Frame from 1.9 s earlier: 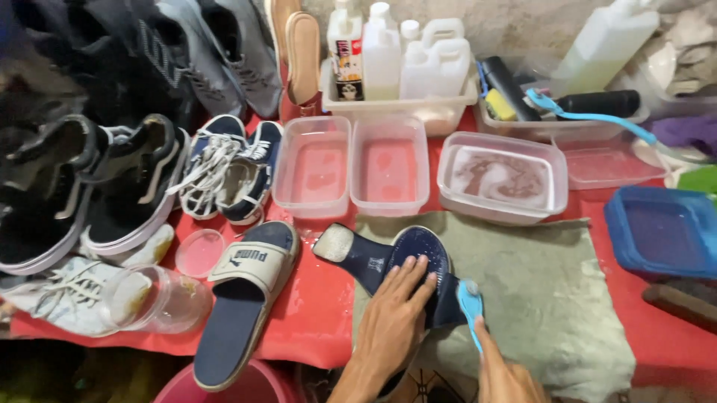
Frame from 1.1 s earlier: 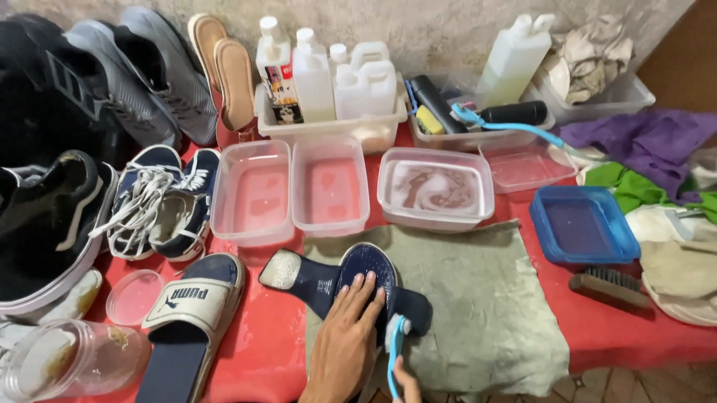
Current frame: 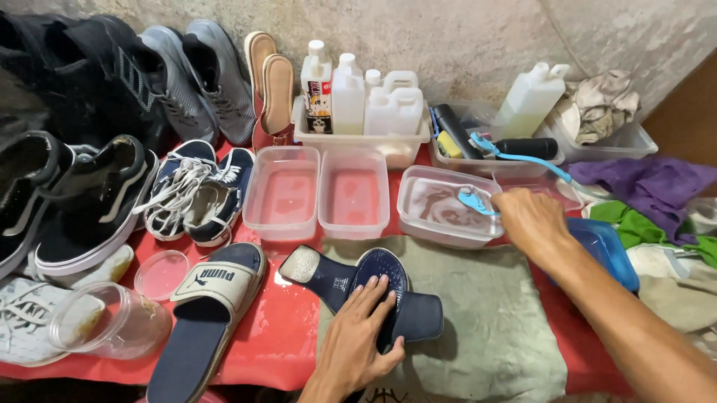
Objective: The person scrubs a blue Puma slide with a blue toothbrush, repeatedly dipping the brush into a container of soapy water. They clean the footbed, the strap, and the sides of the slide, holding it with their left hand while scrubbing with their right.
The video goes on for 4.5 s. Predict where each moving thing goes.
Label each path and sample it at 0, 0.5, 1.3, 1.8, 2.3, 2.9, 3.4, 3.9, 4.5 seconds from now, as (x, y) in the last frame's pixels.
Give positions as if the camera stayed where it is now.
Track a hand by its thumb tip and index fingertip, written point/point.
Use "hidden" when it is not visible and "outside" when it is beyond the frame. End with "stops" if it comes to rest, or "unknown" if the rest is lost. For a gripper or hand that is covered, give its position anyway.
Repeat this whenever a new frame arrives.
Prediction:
light blue scrubbing toothbrush: (488, 209) (471, 216) (531, 242) (598, 261) (576, 286) (435, 355) (417, 331) (415, 336) (412, 343)
left hand: (401, 339)/(394, 291) (400, 340)/(393, 290) (400, 340)/(395, 291) (399, 339)/(396, 290) (398, 340)/(408, 300) (398, 340)/(396, 293) (375, 331)/(396, 295) stops
right hand: (519, 216)/(504, 211) (481, 218)/(480, 210) (550, 260)/(543, 247) (617, 272)/(611, 267) (592, 311)/(580, 290) (457, 397)/(441, 366) (428, 371)/(414, 351) unknown

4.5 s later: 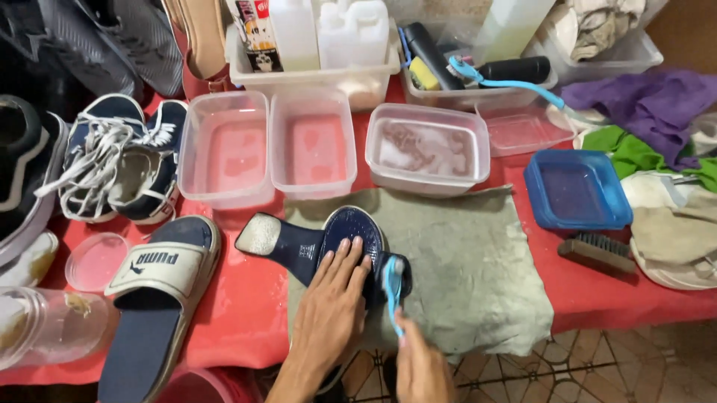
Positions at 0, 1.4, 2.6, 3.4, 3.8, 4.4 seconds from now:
light blue scrubbing toothbrush: (393, 302) (409, 307) hidden (394, 298) (400, 298) (410, 300)
right hand: (400, 341)/(389, 315) (424, 347)/(411, 302) unknown

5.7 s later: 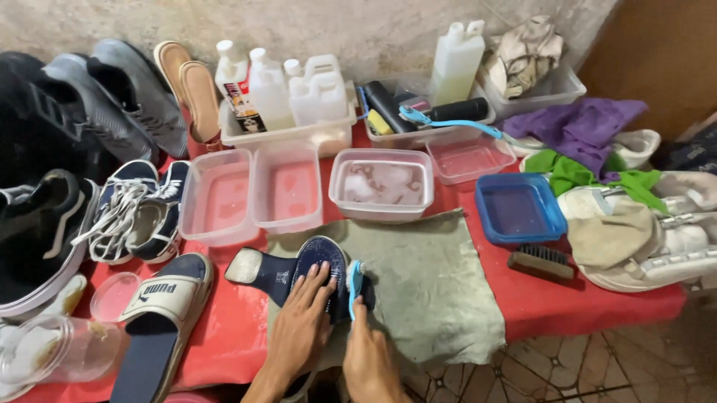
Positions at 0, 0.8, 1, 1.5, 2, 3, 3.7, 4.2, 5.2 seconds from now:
navy and white Puma slide: (314, 293) (310, 305) (314, 301) (318, 296) (322, 299) (305, 300) (311, 304) (323, 297) (329, 300)
light blue scrubbing toothbrush: (353, 298) (418, 306) (424, 312) (403, 189) (392, 182) (410, 189) (399, 193) (394, 210) (332, 274)
left hand: (318, 319)/(336, 281) (272, 286)/(242, 286) (271, 279)/(234, 278) (267, 289)/(244, 283) (291, 300)/(295, 285) (285, 280)/(293, 232) (261, 252)/(270, 234) (335, 300)/(331, 277) (321, 321)/(316, 291)
right hand: (350, 334)/(354, 305) (428, 328)/(416, 308) (435, 336)/(430, 309) (424, 196)/(418, 190) (405, 187)/(408, 181) (423, 202)/(424, 196) (417, 209)/(416, 206) (405, 225)/(403, 213) (324, 286)/(328, 273)

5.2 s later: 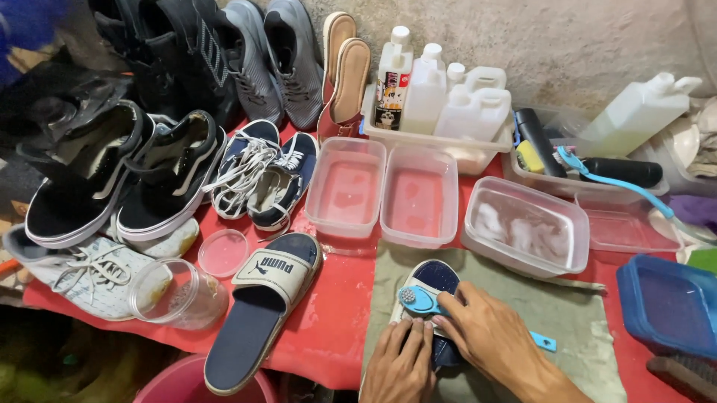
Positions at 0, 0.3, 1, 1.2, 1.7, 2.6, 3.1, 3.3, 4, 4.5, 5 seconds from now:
light blue scrubbing toothbrush: (448, 310) (442, 313) (480, 246) (437, 212) (413, 183) (463, 310) (457, 306) (469, 327) (505, 313) (499, 337) (492, 369)
left hand: (426, 357)/(429, 323) (423, 362)/(428, 325) (425, 361)/(429, 327) (425, 364)/(431, 326) (425, 363)/(429, 329) (423, 364)/(426, 333) (424, 374)/(426, 335) (425, 374)/(425, 335) (437, 344)/(434, 295) (454, 331)/(452, 303) (454, 332)/(455, 304)
right hand: (438, 320)/(443, 306) (443, 322)/(423, 285) (467, 261)/(470, 230) (443, 214)/(448, 219) (403, 182)/(420, 184) (474, 326)/(434, 292) (467, 329)/(429, 287) (485, 353)/(445, 304) (512, 339)/(498, 293) (510, 369)/(491, 322) (502, 390)/(483, 342)

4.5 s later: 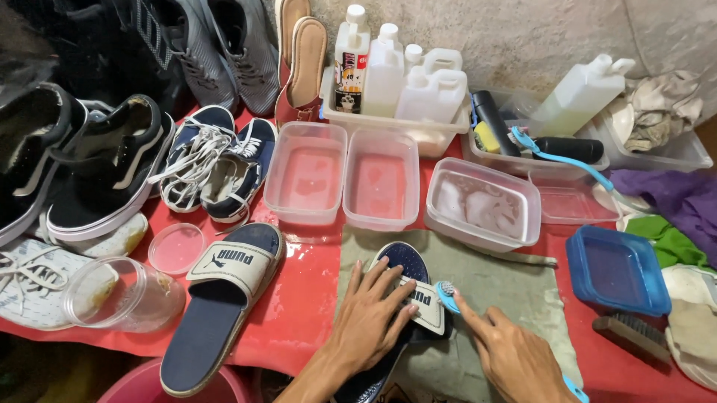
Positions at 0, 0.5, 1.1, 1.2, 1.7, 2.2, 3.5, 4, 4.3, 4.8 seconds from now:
light blue scrubbing toothbrush: (462, 311) (457, 342) (445, 336) (448, 321) (421, 281) (405, 294) (517, 211) (500, 213) (512, 211) (514, 228)
left hand: (416, 309)/(415, 282) (417, 310)/(417, 283) (413, 311)/(410, 277) (410, 310)/(398, 265) (391, 322)/(378, 296) (406, 340)/(392, 322) (393, 330)/(388, 296) (404, 334)/(414, 315) (419, 323)/(428, 311) (428, 313)/(431, 309)
right hand: (472, 341)/(454, 298) (467, 361)/(447, 318) (461, 362)/(438, 312) (458, 351)/(440, 303) (427, 301)/(393, 263) (415, 302)/(374, 280) (536, 218)/(532, 221) (520, 219)/(501, 219) (513, 218)/(514, 205) (554, 257)/(520, 227)

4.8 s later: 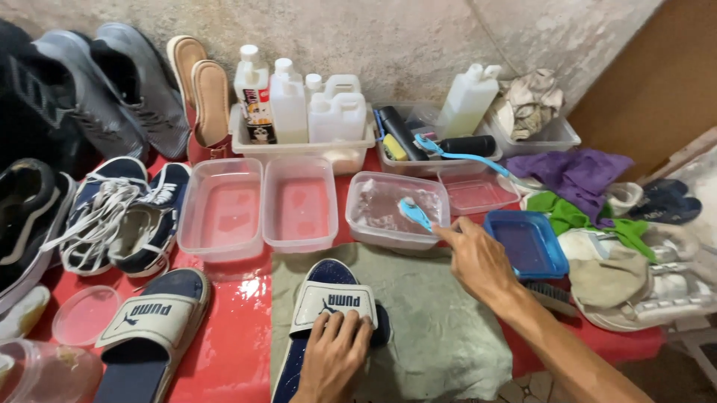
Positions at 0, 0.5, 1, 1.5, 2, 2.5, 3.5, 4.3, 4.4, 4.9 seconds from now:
navy and white Puma slide: (325, 325) (328, 326) (329, 327) (321, 341) (317, 345) (319, 342) (319, 340) (325, 348) (328, 348) (331, 344)
light blue scrubbing toothbrush: (430, 227) (536, 244) (534, 261) (427, 286) (347, 302) (344, 303) (348, 320) (327, 343) (338, 332) (351, 330)
left hand: (361, 323)/(364, 320) (340, 318)/(327, 290) (327, 317)/(329, 291) (328, 325)/(304, 271) (329, 331)/(269, 266) (331, 331)/(270, 267) (307, 356)/(280, 296) (303, 357)/(281, 312) (308, 362)/(283, 323) (318, 364)/(289, 291)
right hand: (467, 246)/(435, 225) (545, 253)/(539, 242) (549, 263)/(542, 255) (445, 305)/(420, 271) (360, 323)/(334, 298) (365, 325)/(330, 303) (373, 338)/(330, 308) (354, 362)/(327, 320) (353, 363)/(333, 321) (369, 367)/(342, 325)

